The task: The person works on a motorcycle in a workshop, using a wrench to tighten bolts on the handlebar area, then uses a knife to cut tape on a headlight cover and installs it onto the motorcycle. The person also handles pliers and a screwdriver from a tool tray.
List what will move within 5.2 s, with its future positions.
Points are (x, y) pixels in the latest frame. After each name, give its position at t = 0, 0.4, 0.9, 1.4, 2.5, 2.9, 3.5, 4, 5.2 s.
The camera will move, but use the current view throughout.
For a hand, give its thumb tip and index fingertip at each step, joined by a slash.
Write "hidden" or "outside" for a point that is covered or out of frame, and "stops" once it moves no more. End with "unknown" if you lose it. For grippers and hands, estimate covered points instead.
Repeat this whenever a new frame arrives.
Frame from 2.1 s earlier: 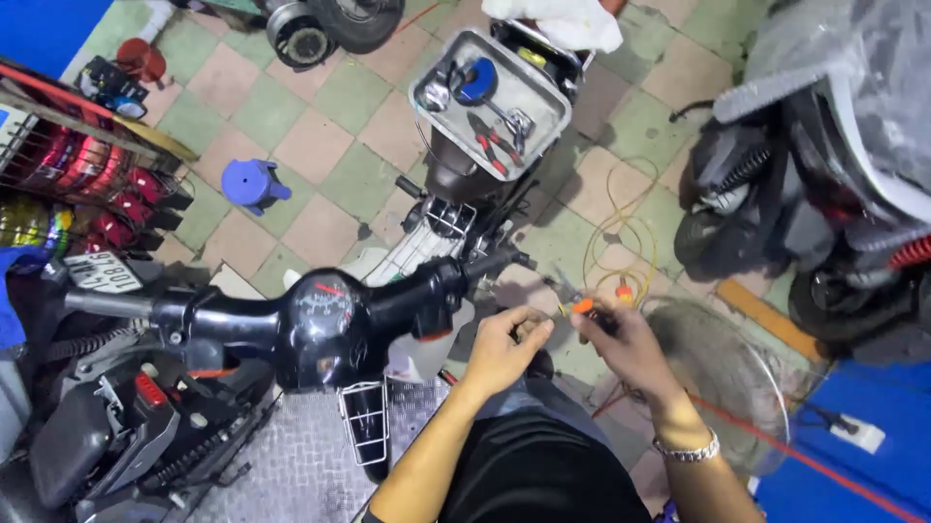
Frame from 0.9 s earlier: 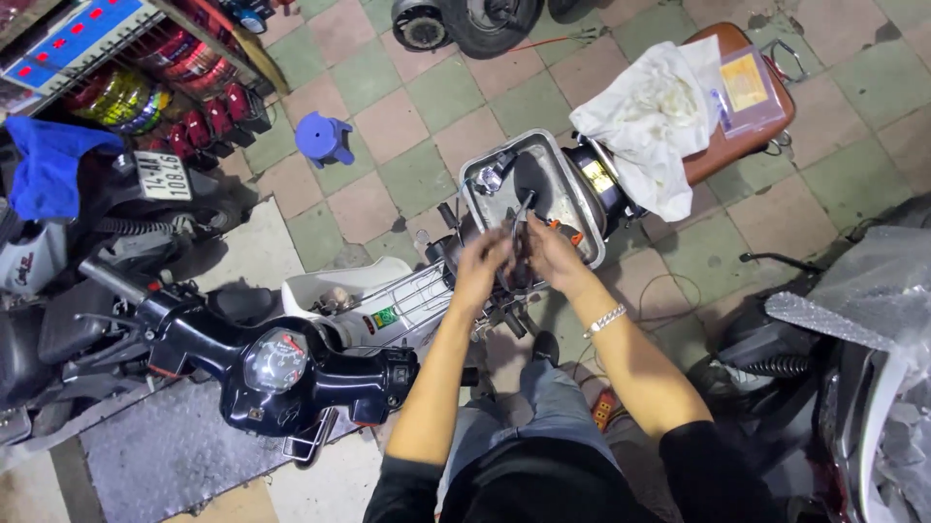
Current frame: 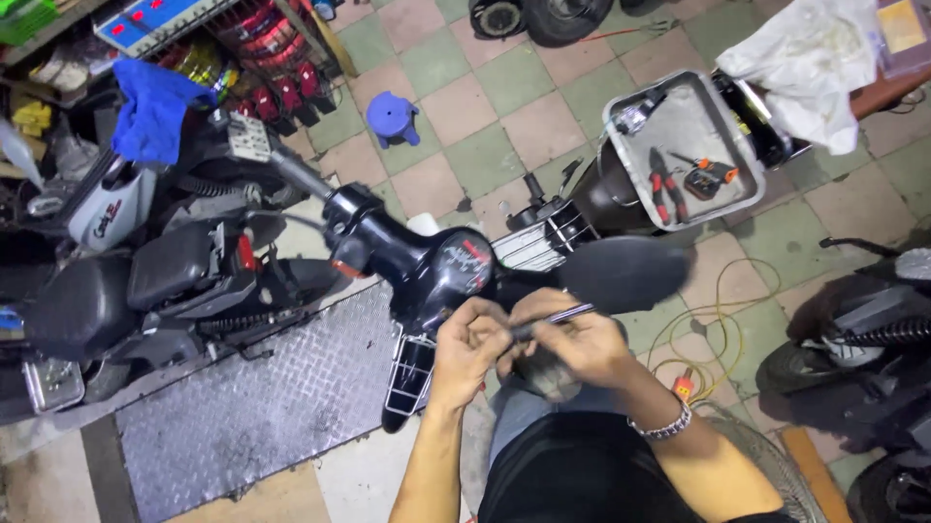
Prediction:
black oval rear-view mirror with chrome stem: (611, 279) (653, 290) (662, 269) (690, 258) (734, 277) (789, 280) (668, 301) (655, 290) (548, 274)
black motorcycle handlebar with speedometer: (448, 276) (448, 276) (448, 276) (448, 276) (448, 276) (452, 282) (435, 251) (436, 263) (436, 263)
left hand: (514, 334)/(505, 318) (464, 328)/(487, 328) (512, 352)/(473, 302) (504, 302)/(534, 317) (603, 321)/(593, 302) (670, 320)/(657, 321) (576, 442)/(562, 431) (536, 400)/(532, 384) (494, 399)/(445, 365)
right hand: (529, 321)/(515, 310) (548, 311)/(527, 310) (577, 288)/(555, 291) (602, 274)/(579, 277) (614, 272)/(602, 263) (664, 275)/(651, 271) (552, 323)/(545, 318) (567, 339)/(548, 338) (488, 367)/(477, 368)

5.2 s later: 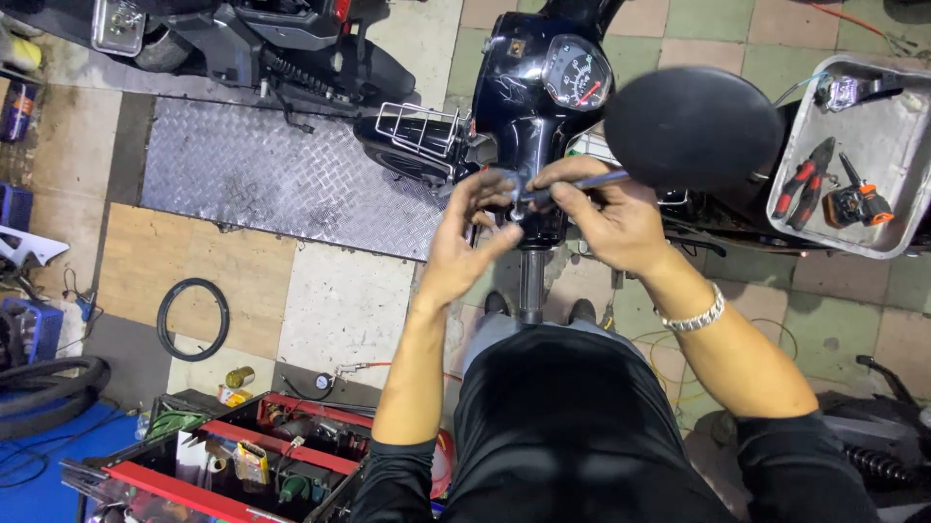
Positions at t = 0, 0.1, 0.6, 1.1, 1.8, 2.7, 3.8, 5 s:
black oval rear-view mirror with chrome stem: (676, 134) (649, 123) (606, 126) (585, 140) (461, 323) (520, 332) (592, 221) (583, 249)
left hand: (523, 232)/(496, 175) (513, 223)/(512, 182) (516, 213)/(497, 186) (510, 214)/(508, 202) (507, 234)/(511, 223) (554, 279)/(539, 226) (545, 229)/(542, 220) (553, 248)/(545, 219)
right hand: (549, 185)/(536, 182) (536, 179)/(522, 178) (526, 180)/(515, 173) (514, 197)/(506, 183) (488, 275)/(490, 261) (532, 285)/(509, 259) (532, 231)/(542, 221) (574, 256)/(532, 258)

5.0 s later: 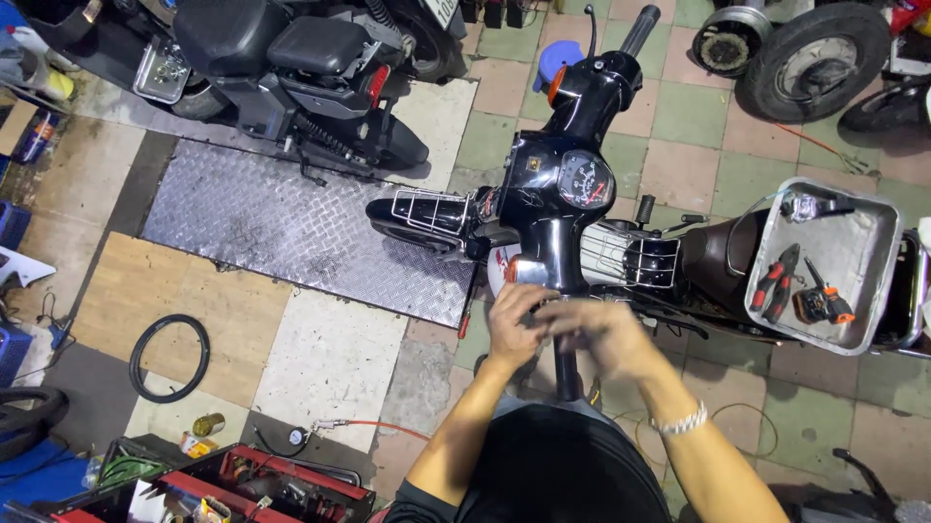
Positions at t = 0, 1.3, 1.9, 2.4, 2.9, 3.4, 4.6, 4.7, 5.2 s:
black oval rear-view mirror with chrome stem: (589, 327) (513, 397) (485, 381) (519, 400) (607, 351) (586, 247) (513, 394) (502, 387) (530, 405)
left hand: (561, 323)/(553, 295) (555, 329)/(554, 298) (545, 343)/(558, 296) (563, 309)/(559, 298) (559, 310)/(558, 298) (553, 307)/(550, 300) (531, 314)/(534, 296) (520, 312)/(533, 297) (539, 319)/(548, 304)
right hand: (582, 333)/(545, 331) (527, 345)/(517, 340) (510, 341)/(505, 331) (533, 352)/(519, 339) (545, 312)/(541, 314) (546, 272)/(547, 289) (482, 318)/(502, 338) (478, 308)/(496, 331) (510, 314)/(520, 350)

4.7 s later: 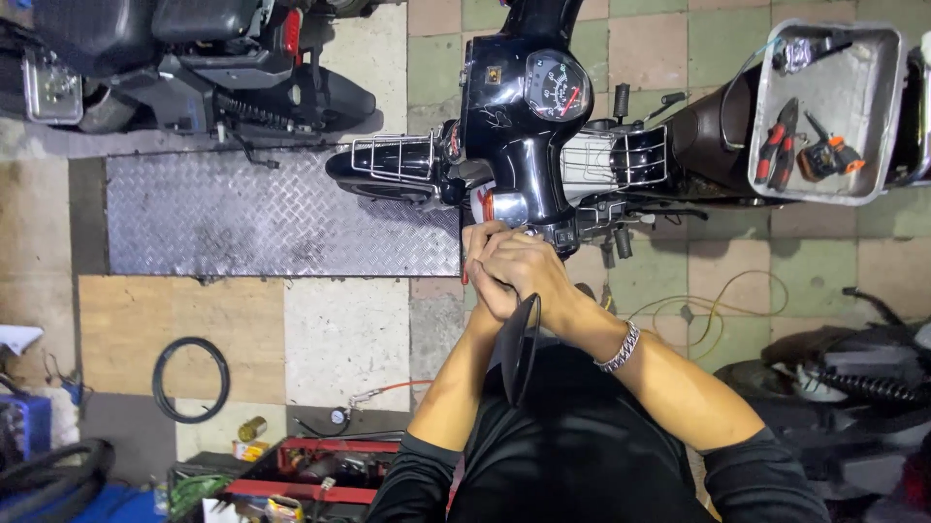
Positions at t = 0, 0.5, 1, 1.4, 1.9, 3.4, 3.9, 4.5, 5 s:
black oval rear-view mirror with chrome stem: (519, 343) (553, 354) (549, 354) (549, 345) (606, 326) (618, 330) (598, 342) (590, 345) (602, 340)
left hand: (518, 261)/(527, 238) (539, 260)/(544, 240) (533, 263)/(539, 230) (538, 289)/(558, 239) (552, 249)/(556, 234) (561, 246)/(560, 237) stops
right hand: (472, 269)/(497, 288) (508, 270)/(528, 303) (519, 262)/(516, 257) (542, 268)/(520, 286) (555, 286)/(571, 291) (557, 278)/(563, 286) (559, 282)/(556, 292) (557, 283)/(553, 295) (559, 275)/(556, 286)

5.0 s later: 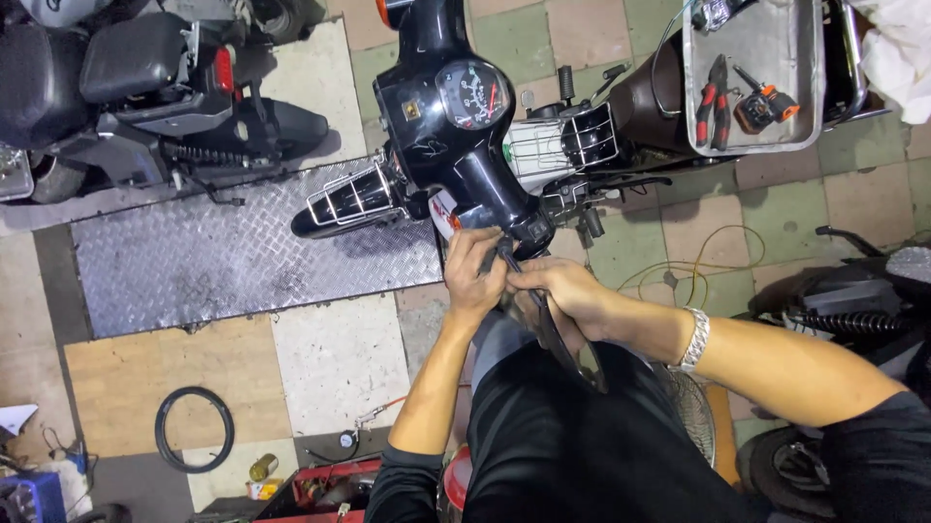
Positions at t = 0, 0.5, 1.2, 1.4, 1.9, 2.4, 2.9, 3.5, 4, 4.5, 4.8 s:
black oval rear-view mirror with chrome stem: (559, 331) (545, 348) (611, 323) (636, 318) (661, 275) (641, 307) (565, 321) (450, 323) (441, 333) (417, 312) (417, 312)
black motorcycle handlebar with speedometer: (448, 105) (448, 105) (453, 119) (454, 123) (452, 119) (452, 119) (448, 112) (451, 76) (455, 83) (479, 68) (479, 68)
left hand: (504, 244)/(501, 242) (504, 243)/(505, 240) (540, 243)/(538, 238) (548, 240)/(545, 236) (550, 237)/(546, 232) (545, 236)/(550, 233) (523, 244)/(528, 232) (456, 231)/(448, 213) (467, 237)/(444, 229) (490, 267)/(471, 262) (561, 237)/(563, 230)
right hand: (505, 275)/(504, 286) (505, 282)/(503, 298) (548, 279)/(563, 290) (563, 282)/(587, 292) (562, 276)/(589, 291) (562, 272)/(571, 296) (524, 275)/(539, 299) (457, 280)/(464, 306) (494, 316)/(495, 295) (522, 299)/(510, 292) (537, 290)/(535, 290)

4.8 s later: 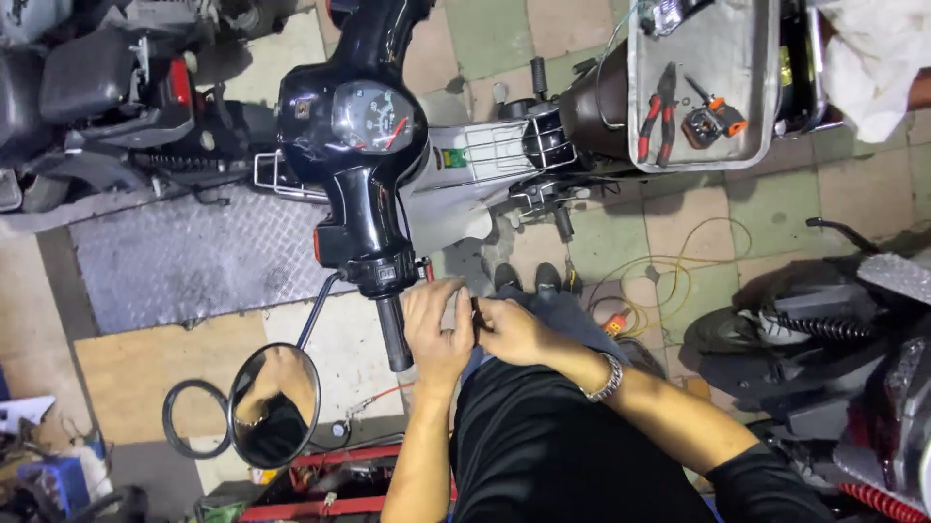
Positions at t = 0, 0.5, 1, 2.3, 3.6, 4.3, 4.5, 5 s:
small black cap-like part: (474, 312) (525, 303) (582, 268) (238, 486) outside (140, 511) outside outside
left hand: (462, 287)/(464, 281) (521, 285)/(523, 283) (569, 254)/(561, 249) (234, 485)/(239, 479) outside (122, 515)/(142, 513) outside outside
right hand: (465, 323)/(466, 321) (525, 305)/(525, 305) (584, 288)/(576, 272) (190, 514)/(203, 494) outside outside outside outside

